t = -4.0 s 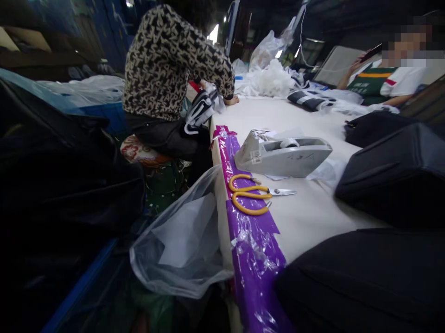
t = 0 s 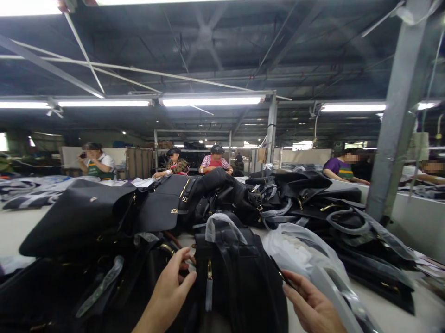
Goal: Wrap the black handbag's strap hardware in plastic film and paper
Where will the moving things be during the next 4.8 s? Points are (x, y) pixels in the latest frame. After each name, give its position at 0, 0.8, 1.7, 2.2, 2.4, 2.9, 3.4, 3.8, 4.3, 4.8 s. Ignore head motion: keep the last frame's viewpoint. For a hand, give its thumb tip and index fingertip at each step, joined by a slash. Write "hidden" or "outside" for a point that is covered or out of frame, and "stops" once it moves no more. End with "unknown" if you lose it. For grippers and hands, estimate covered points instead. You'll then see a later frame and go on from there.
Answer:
black handbag with gold hardware: (236, 287) (235, 265) (216, 241) (231, 241) (232, 252) (248, 250) (257, 252) (233, 256) (234, 248) (244, 258)
black leather tag with gold emblem: (284, 277) (216, 216) (228, 150) (237, 140) (225, 160) (253, 194) (287, 230) (263, 236) (243, 215) (232, 205)
right hand: (282, 283)/(280, 278) (216, 219)/(220, 225) (228, 155)/(224, 161) (231, 146)/(228, 149) (226, 169)/(224, 173) (254, 199)/(250, 199) (278, 232)/(276, 223) (256, 230)/(258, 238) (235, 212)/(235, 213) (242, 217)/(241, 216)

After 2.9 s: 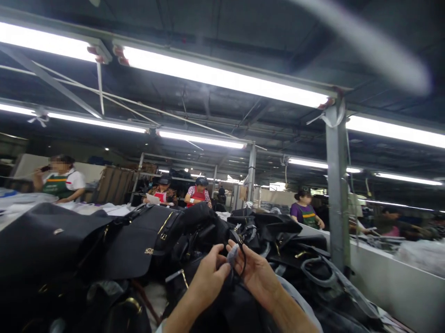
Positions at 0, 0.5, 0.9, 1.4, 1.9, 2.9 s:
black handbag with gold hardware: (229, 305) (238, 308) (215, 313) (216, 302) (225, 315) (234, 327)
black leather tag with gold emblem: (236, 238) (267, 280) (245, 287) (226, 260) (217, 248) (240, 255)
left hand: (230, 265)/(228, 248) (227, 254)/(228, 251) (218, 259)/(220, 254) (217, 248)/(217, 263) (225, 250)/(223, 258) (233, 277)/(230, 274)
right hand: (237, 243)/(234, 242) (258, 283)/(257, 271) (239, 279)/(240, 290) (219, 257)/(219, 258) (226, 263)/(225, 262) (236, 250)/(241, 260)

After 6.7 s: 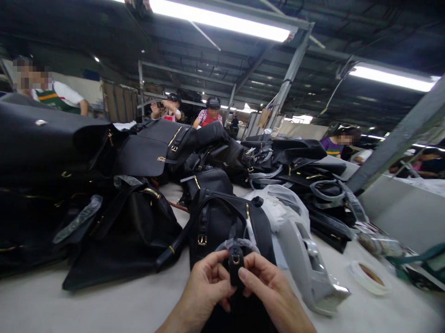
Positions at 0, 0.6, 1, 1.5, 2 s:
black leather tag with gold emblem: (236, 260) (235, 265) (233, 266) (231, 268) (231, 275)
left hand: (240, 285)/(235, 255) (244, 283)/(238, 261) (241, 283)/(236, 255) (235, 289)/(236, 256) (235, 297)/(240, 266)
right hand: (236, 267)/(238, 278) (237, 276)/(245, 284) (237, 291)/(237, 259) (240, 286)/(244, 250) (239, 292)/(241, 256)

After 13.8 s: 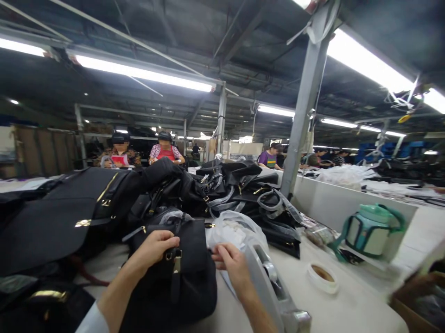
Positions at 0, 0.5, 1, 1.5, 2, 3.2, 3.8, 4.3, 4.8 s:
black handbag with gold hardware: (177, 273) (176, 269) (176, 259) (176, 259) (174, 265) (172, 269) (175, 271) (166, 273) (166, 265)
black leather tag with gold emblem: (170, 254) (169, 251) (168, 252) (169, 252) (166, 247) (166, 243) (168, 241) (172, 244) (180, 248)
white wrapping paper sheet: (228, 279) (228, 279) (228, 279) (228, 279) hidden (228, 242) (229, 250) (204, 271) (194, 266)
left hand: (183, 238)/(172, 247) (180, 235)/(173, 245) (178, 235)/(171, 245) (176, 234)/(170, 244) (174, 232)/(173, 242) (174, 231)/(172, 239) (176, 229)/(175, 237) (180, 227)/(176, 236) (186, 229)/(179, 242)
right hand: (216, 245)/(213, 250) (236, 272)/(231, 260) (233, 239)/(227, 237) (236, 228)/(233, 231) unknown

